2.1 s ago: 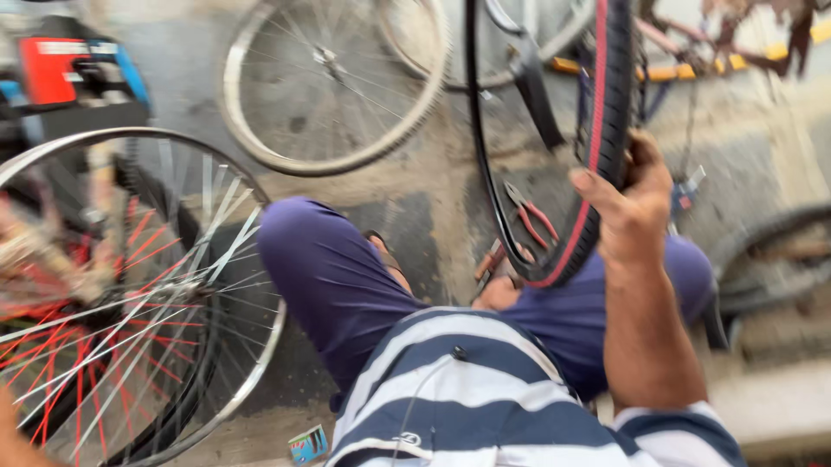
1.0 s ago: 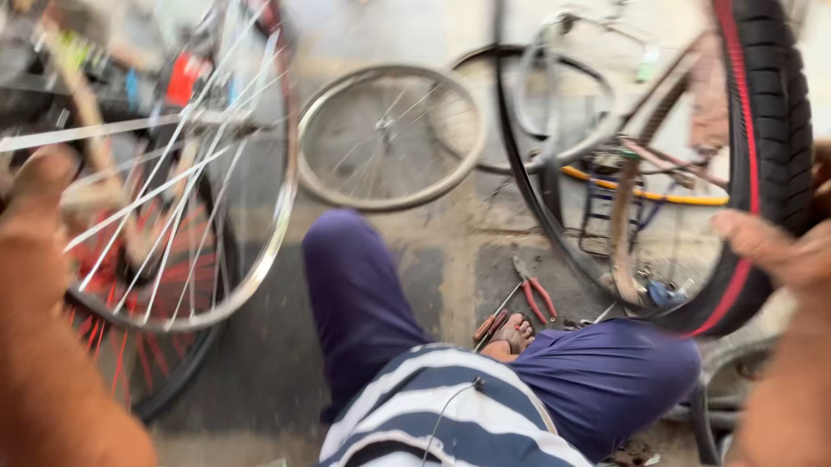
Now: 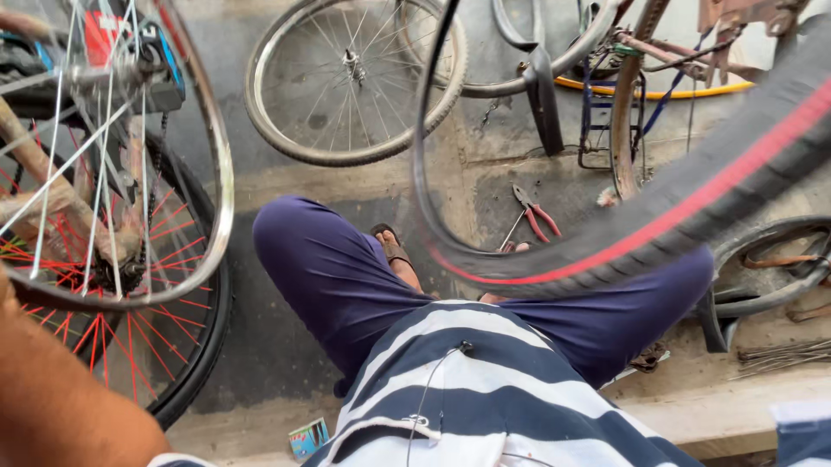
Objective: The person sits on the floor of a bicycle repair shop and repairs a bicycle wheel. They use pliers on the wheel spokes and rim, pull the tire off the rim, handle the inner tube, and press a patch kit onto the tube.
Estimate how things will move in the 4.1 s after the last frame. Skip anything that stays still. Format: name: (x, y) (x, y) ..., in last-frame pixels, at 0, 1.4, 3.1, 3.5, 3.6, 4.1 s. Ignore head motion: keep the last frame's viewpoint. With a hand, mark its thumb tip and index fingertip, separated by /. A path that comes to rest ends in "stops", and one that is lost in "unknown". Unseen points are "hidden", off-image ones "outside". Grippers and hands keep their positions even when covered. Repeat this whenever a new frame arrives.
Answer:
spoked metal wheel with rusty rim: (97, 104) (423, 121) (533, 167) (511, 188) (512, 178) (509, 160)
black tire with red stripe: (623, 143) (550, 187) hidden hidden hidden (567, 204)
left hand: (5, 164)/(25, 189) (405, 100)/(372, 96) (540, 136)/(536, 135) (562, 165)/(559, 164) (569, 177)/(564, 172) (535, 162)/(532, 133)
right hand: (649, 59)/(649, 47) (595, 105)/(614, 96) unknown

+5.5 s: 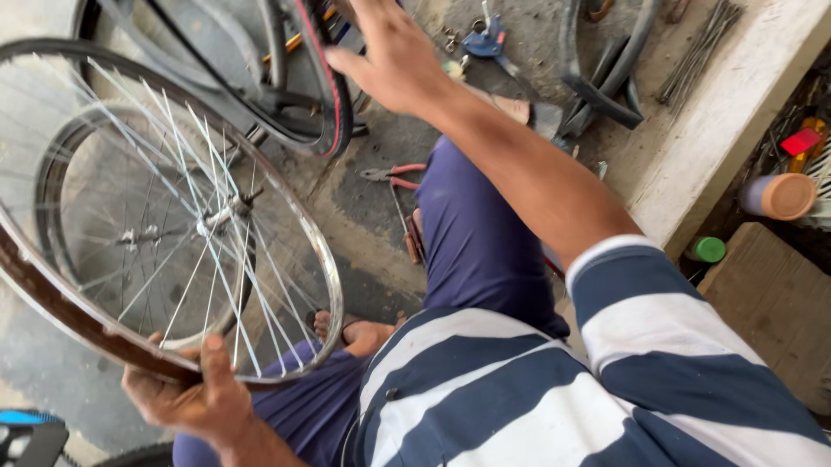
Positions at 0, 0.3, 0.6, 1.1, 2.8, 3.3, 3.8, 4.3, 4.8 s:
spoked metal wheel with rusty rim: (182, 221) (206, 205) (177, 221) (170, 240) (139, 447) (159, 378) outside outside outside
black and brown rubber rim strip: (597, 10) (597, 10) (597, 10) outside (400, 145) (392, 170) (347, 214) outside (105, 321)
left hand: (208, 335)/(157, 343) (204, 329)/(179, 341) (169, 335)/(137, 346) (124, 338)/(71, 344) (128, 447)/(70, 458) outside outside (165, 445)/(84, 461) (25, 384)/(60, 370)

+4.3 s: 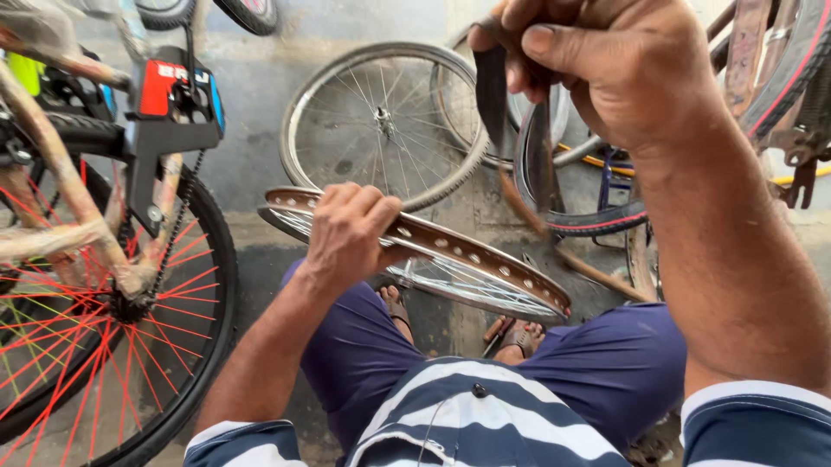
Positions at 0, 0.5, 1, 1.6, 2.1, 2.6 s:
spoked metal wheel with rusty rim: (415, 257) (432, 257) stops
black and brown rubber rim strip: (532, 169) (498, 171) (459, 191) (469, 196) (454, 202) (466, 206)
left hand: (425, 251)/(400, 204) (454, 148)/(452, 158) (422, 165)/(421, 170) (386, 166)/(380, 163) (431, 180)/(427, 176) (395, 180)/(390, 180)
right hand: (534, 36)/(509, 29) (510, 131)/(509, 120) (532, 170)/(526, 146) (550, 208)/(550, 210) (469, 197)/(458, 184) (563, 203)/(565, 191)

